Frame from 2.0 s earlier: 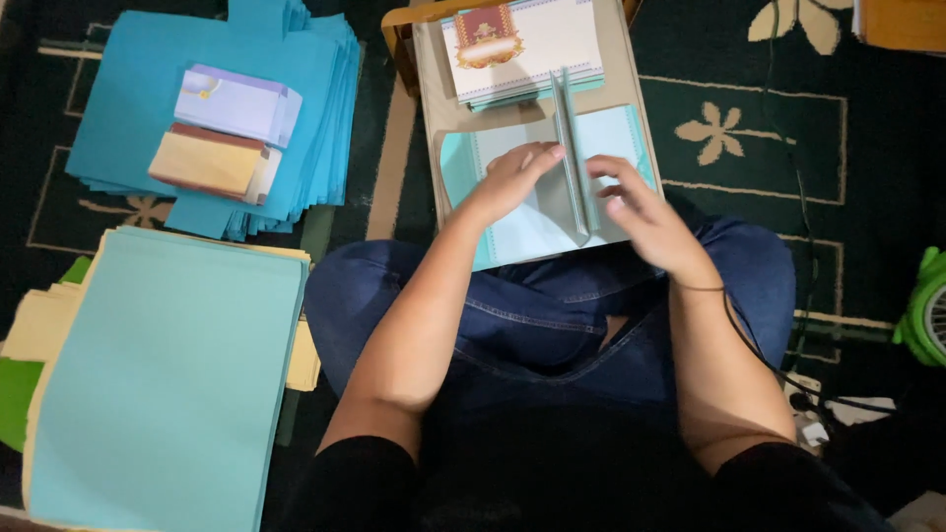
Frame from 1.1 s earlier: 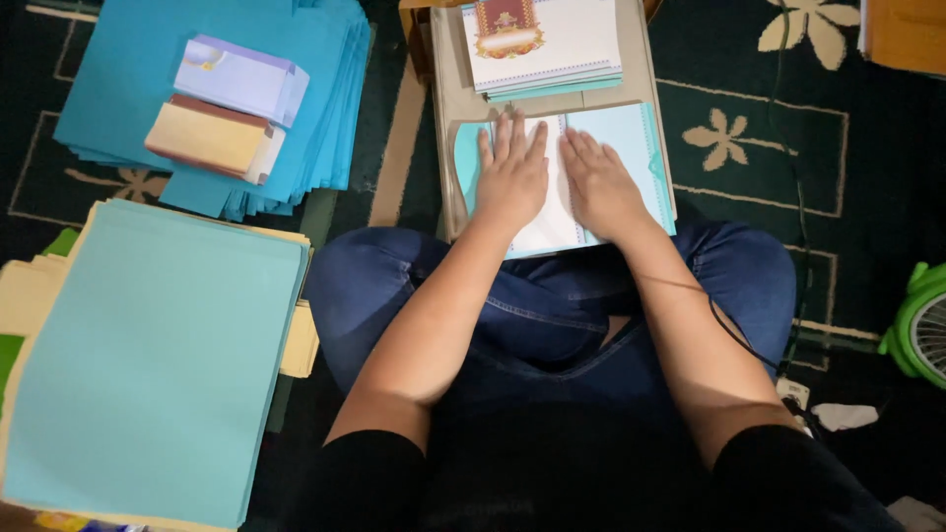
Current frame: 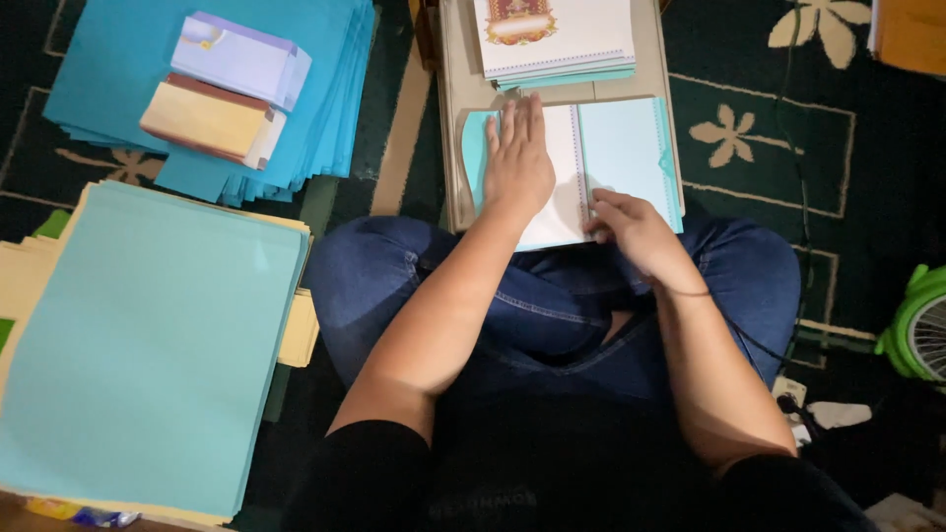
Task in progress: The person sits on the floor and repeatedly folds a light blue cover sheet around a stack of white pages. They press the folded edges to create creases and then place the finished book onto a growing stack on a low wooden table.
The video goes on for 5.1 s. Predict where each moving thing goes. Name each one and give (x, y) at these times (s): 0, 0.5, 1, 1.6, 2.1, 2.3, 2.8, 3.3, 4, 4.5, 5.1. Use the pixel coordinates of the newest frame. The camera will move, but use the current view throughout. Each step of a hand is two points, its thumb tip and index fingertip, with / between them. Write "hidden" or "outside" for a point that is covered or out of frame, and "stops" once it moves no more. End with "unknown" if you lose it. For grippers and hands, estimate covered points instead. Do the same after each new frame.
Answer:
light blue and white printed folding card: (547, 174) (550, 173) (569, 101) (551, 172) (553, 176) (555, 174) (551, 172) (553, 169) (543, 177) stops
left hand: (532, 150)/(535, 96) (549, 146)/(592, 91) (529, 96)/(523, 82) (573, 141)/(562, 101) (560, 160)/(557, 121) (560, 160)/(553, 121) (560, 161)/(568, 160) (572, 167)/(590, 176) (559, 152)/(553, 116) (542, 148)/(542, 123) (538, 146)/(544, 119)
right hand: (599, 203)/(589, 195) (580, 211)/(613, 224) (634, 159)/(658, 127) (596, 201)/(594, 164) (587, 166)/(565, 130) (586, 141)/(564, 103) (639, 173)/(625, 161) (623, 187)/(627, 158) (584, 202)/(590, 165) (569, 160)/(556, 126) (579, 190)/(592, 155)

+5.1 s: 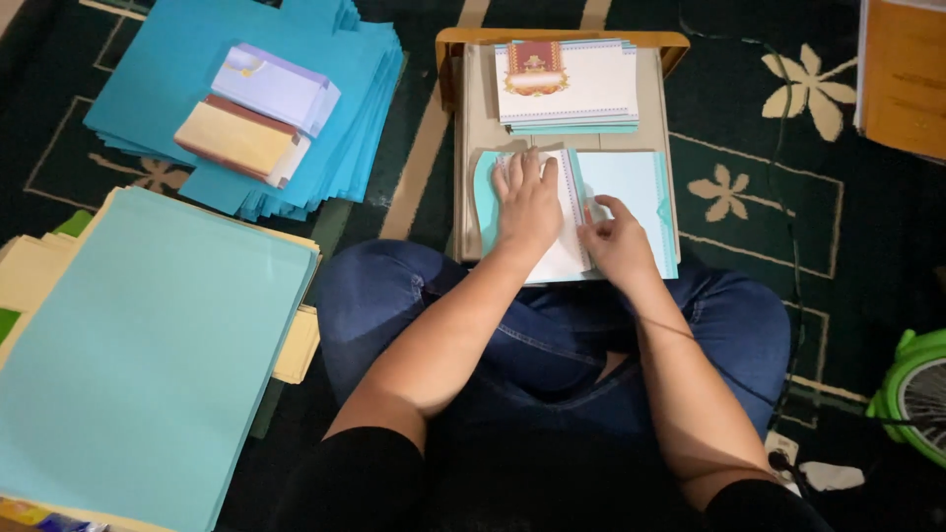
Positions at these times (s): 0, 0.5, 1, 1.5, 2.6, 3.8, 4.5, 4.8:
light blue and white printed folding card: (550, 214) (619, 166) (574, 76) (572, 86) stops
light blue and white printed folding card: hidden (572, 221) (572, 221) (571, 213) (589, 207) (554, 215) stops
left hand: (545, 188)/(553, 164) (583, 191)/(598, 176) (507, 158)/(475, 120) (593, 228)/(591, 192) (601, 180)/(594, 188) (552, 194)/(567, 149) (556, 189)/(561, 157) (556, 189)/(557, 159)
right hand: (581, 231)/(595, 199) (695, 175)/(664, 163) (628, 83)/(622, 61) (650, 190)/(675, 171) (612, 224)/(603, 207) (587, 249)/(582, 213) (591, 263)/(587, 221) (573, 255)/(592, 221)

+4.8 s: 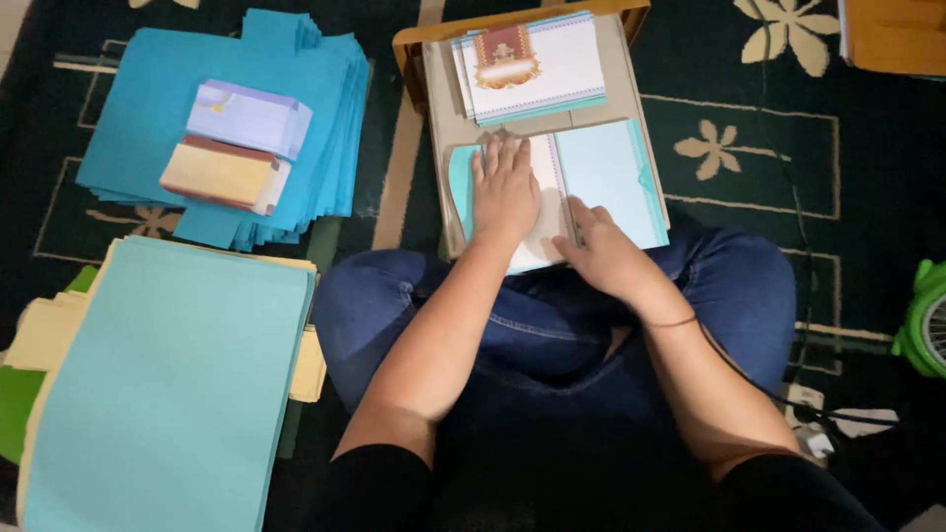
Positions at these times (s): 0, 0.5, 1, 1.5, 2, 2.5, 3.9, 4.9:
light blue and white printed folding card: (528, 202) (566, 219) (540, 164) (522, 206) (532, 205) (531, 207) (527, 206) (562, 164)
left hand: (530, 173)/(527, 143) (555, 175)/(553, 175) (507, 170)/(480, 113) (555, 174)/(532, 131) (543, 188)/(532, 153) (527, 178)/(525, 163) (534, 176)/(527, 152) (603, 232)/(604, 170)
right hand: (555, 238)/(570, 199) (609, 184)/(606, 186) (586, 192)/(592, 161) (553, 235)/(562, 200) (563, 188)/(540, 155) (586, 251)/(564, 216) (560, 213)/(552, 194) (604, 193)/(601, 168)

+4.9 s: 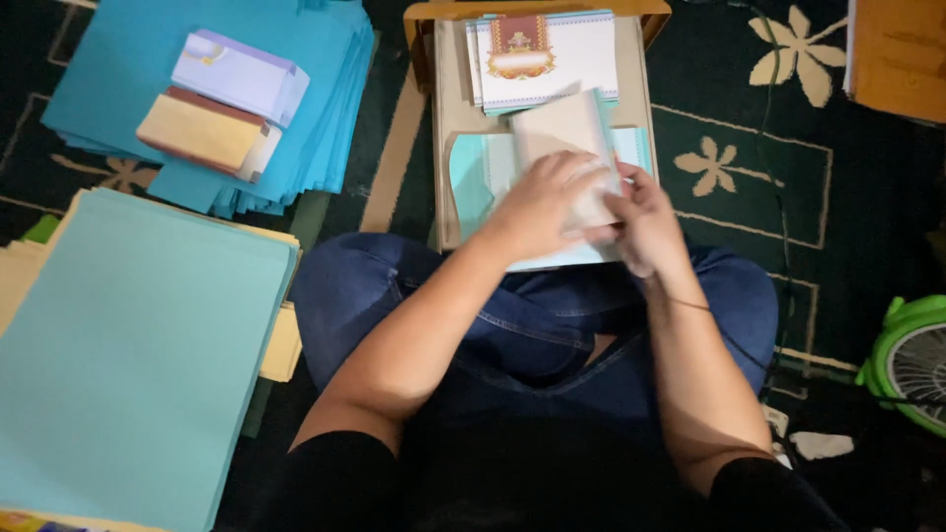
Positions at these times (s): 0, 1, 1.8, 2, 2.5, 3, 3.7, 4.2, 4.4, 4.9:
light blue and white printed folding card: (568, 160) (551, 52) stops
light blue and white printed folding card: hidden (543, 195) (548, 191) (559, 191) (573, 187) (563, 181) (531, 199) (527, 196) (534, 188) (563, 169)
left hand: (603, 234)/(612, 171) (485, 138)/(482, 112) (564, 192)/(572, 173) (575, 199)/(576, 174) (580, 174)/(567, 181) (574, 149)/(571, 167) (533, 174)/(534, 141) (522, 171)/(524, 131) (508, 145)/(498, 105) (533, 153)/(522, 147)
right hand: (607, 194)/(607, 168) (621, 43)/(610, 18) (612, 126)/(629, 106) (643, 193)/(665, 181) (639, 182)/(612, 173) (619, 187)/(599, 170) (563, 207)/(560, 190) (563, 206)/(601, 162) (566, 194)/(564, 175) (598, 184)/(594, 166)

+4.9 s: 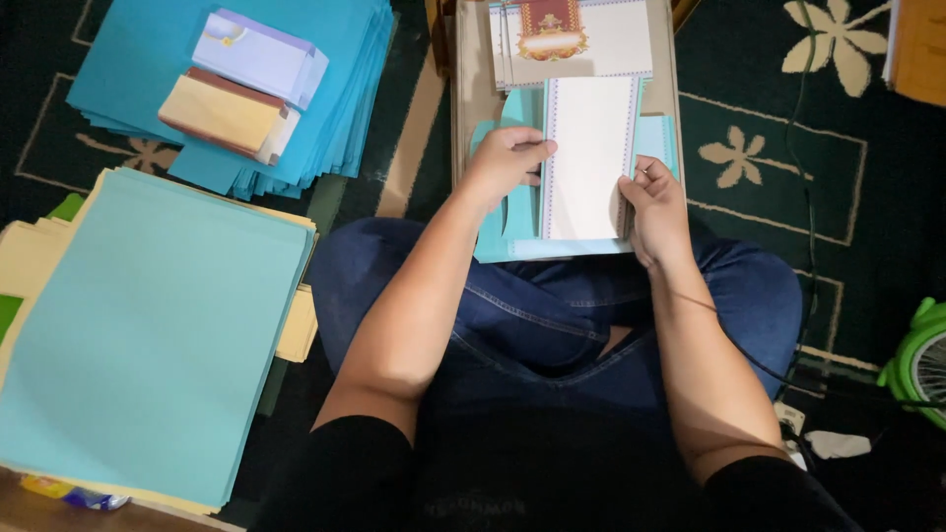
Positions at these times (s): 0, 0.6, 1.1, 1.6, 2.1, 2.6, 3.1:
light blue and white printed folding card: (585, 160) (583, 171) (590, 167) (584, 174) (578, 181) (579, 178) (592, 177)
left hand: (554, 143)/(544, 137) (566, 159)/(556, 156) (586, 141)/(586, 135) (575, 138)/(584, 135) (609, 175)/(579, 118) (605, 166)/(578, 117) (548, 164)/(542, 148)
right hand: (620, 177)/(617, 158) (608, 176)/(616, 146) (621, 172)/(601, 159) (594, 175)/(592, 154) (572, 209)/(583, 162) (588, 207)/(586, 174) (676, 198)/(680, 161)

